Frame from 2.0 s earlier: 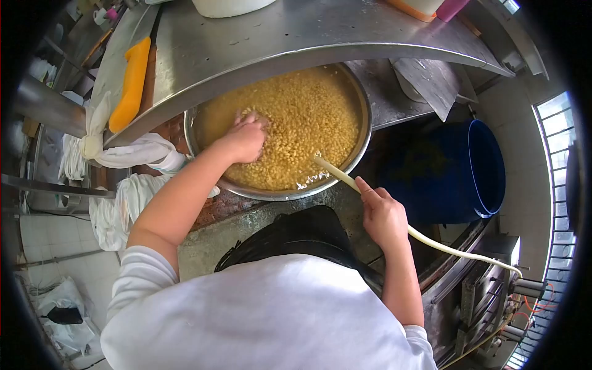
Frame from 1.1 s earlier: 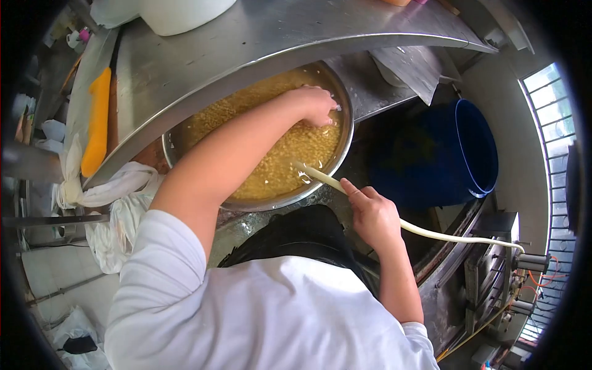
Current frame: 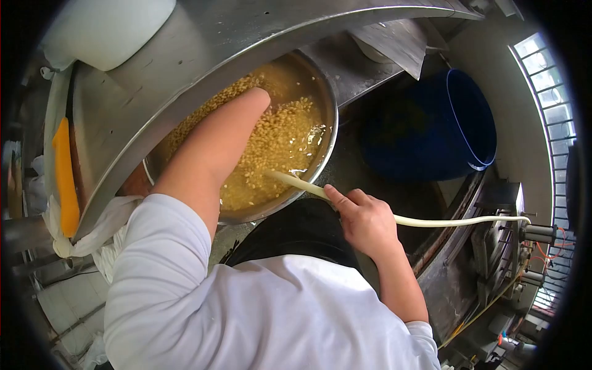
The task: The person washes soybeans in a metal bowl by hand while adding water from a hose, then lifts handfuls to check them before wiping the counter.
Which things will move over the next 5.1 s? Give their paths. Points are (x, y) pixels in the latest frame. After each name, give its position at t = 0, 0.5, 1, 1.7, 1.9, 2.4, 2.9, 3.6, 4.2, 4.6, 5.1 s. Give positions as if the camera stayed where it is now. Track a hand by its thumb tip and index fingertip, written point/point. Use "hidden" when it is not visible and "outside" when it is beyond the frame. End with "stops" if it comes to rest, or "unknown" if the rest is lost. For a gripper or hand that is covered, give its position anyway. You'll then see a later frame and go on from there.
cream rubber water hose: (403, 221) (400, 223) (400, 225) (387, 208) (389, 204) (390, 198) stops
yellow soybeans: (276, 137) (255, 139) (240, 140) (231, 142) (230, 142) (229, 142) (223, 139) (213, 129) (207, 125) (219, 133) (233, 141)
left hand: (276, 111)/(269, 105) (236, 119)/(228, 112) (216, 119)/(205, 120) (202, 112)/(189, 114) (200, 111)/(191, 114) (199, 115)/(198, 124) (196, 113)/(206, 116) (200, 105)/(220, 108) (202, 106)/(217, 106) (209, 101)/(207, 101) (217, 136)/(208, 116)
right hand: (347, 212)/(328, 186) (344, 210)/(326, 187) (344, 204)/(329, 181) (321, 182)/(309, 161) (320, 173)/(310, 156) (321, 166)/(311, 149) stops

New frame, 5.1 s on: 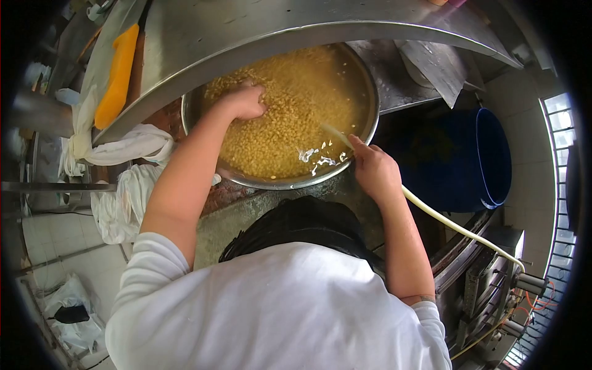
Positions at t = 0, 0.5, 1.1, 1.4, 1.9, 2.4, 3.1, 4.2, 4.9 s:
yellow soybeans: (276, 115) (279, 112) (281, 114) (283, 113) (284, 110) (288, 116) (295, 125) (276, 105) (292, 114)
left hand: (263, 105)/(258, 85) (271, 165)/(282, 143) (274, 161)/(271, 149) (275, 152)/(269, 145) (281, 134)/(279, 131) (283, 112)/(278, 115) (301, 99)/(306, 111) (271, 75)/(299, 88) (285, 136)/(272, 111)

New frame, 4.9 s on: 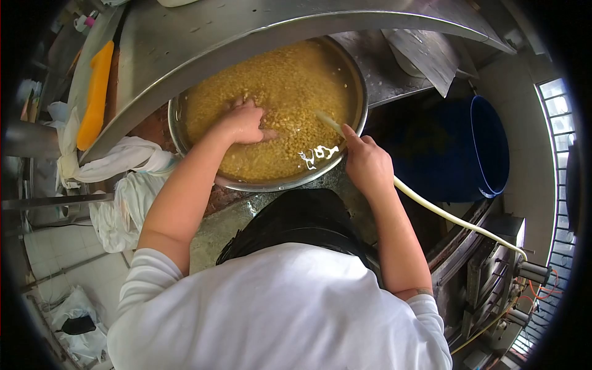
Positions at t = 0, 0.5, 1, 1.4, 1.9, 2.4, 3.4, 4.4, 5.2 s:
yellow soybeans: (278, 113) (272, 112) (270, 110) (270, 110) (270, 110) (270, 110) (270, 110) (295, 106) (274, 109)
left hand: (272, 136)/(258, 111) (240, 127)/(243, 118) (227, 103)/(230, 105) (252, 181)/(255, 152) outside (215, 361)/(235, 365) (281, 47)/(271, 38) (271, 55)/(261, 45) (261, 88)/(254, 82)
right hand: (353, 148)/(346, 126) (354, 148)/(347, 126) (354, 149)/(347, 125) (353, 148)/(347, 125) (353, 149)/(347, 125) (351, 156)/(343, 132) (352, 159)/(345, 132) stops

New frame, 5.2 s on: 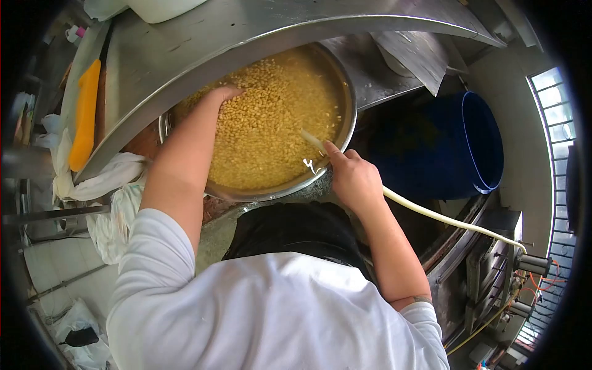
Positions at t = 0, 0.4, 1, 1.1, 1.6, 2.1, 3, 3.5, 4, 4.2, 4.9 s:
yellow soybeans: (261, 118) (260, 120) (259, 121) (260, 122) (261, 127) (253, 134) (263, 141) (261, 142) (258, 145) (256, 143) (253, 137)
left hand: (250, 96)/(243, 90) (246, 109)/(239, 103) (246, 102)/(249, 100) (242, 98)/(252, 96) (245, 93)/(258, 88) (230, 93)/(235, 107) (260, 133)/(275, 118) (271, 136)/(276, 122) (260, 125)/(268, 119) (257, 126)/(267, 118) (264, 131)/(267, 114)

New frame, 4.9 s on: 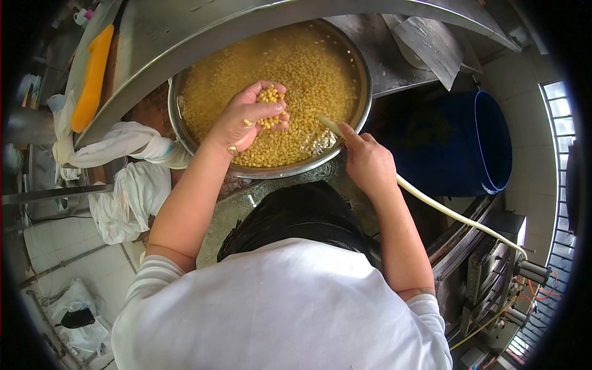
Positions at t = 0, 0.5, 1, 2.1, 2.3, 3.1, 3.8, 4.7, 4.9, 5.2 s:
yellow soybeans: (269, 106) (278, 103) (276, 106) (276, 106) (276, 106) (265, 122) (256, 119) (215, 101) (215, 101) (222, 102)
left hand: (280, 105)/(283, 89) (242, 104)/(263, 89) (252, 92)/(258, 70) (249, 102)/(252, 99) (250, 99)/(249, 101) (272, 93)/(267, 104) (265, 85)/(276, 111) (231, 82)/(233, 83) (229, 79)/(231, 84) (229, 80)/(240, 86)

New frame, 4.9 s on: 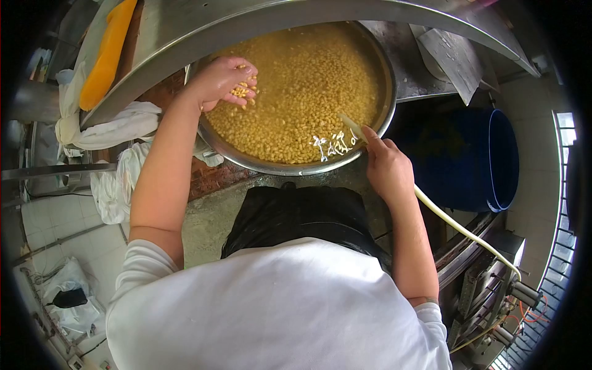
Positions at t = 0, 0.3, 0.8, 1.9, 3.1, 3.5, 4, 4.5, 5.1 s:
yellow soybeans: (242, 90) (251, 91) (255, 92) (284, 106) (301, 115) (300, 114) (294, 108) (287, 96) (272, 83)
left hand: (254, 67)/(255, 73) (255, 69)/(265, 76) (251, 66)/(272, 77) (280, 79)/(273, 86) (307, 86)/(316, 106) (307, 82)/(311, 101) (298, 75)/(310, 95) (272, 59)/(302, 76) (260, 55)/(286, 64)

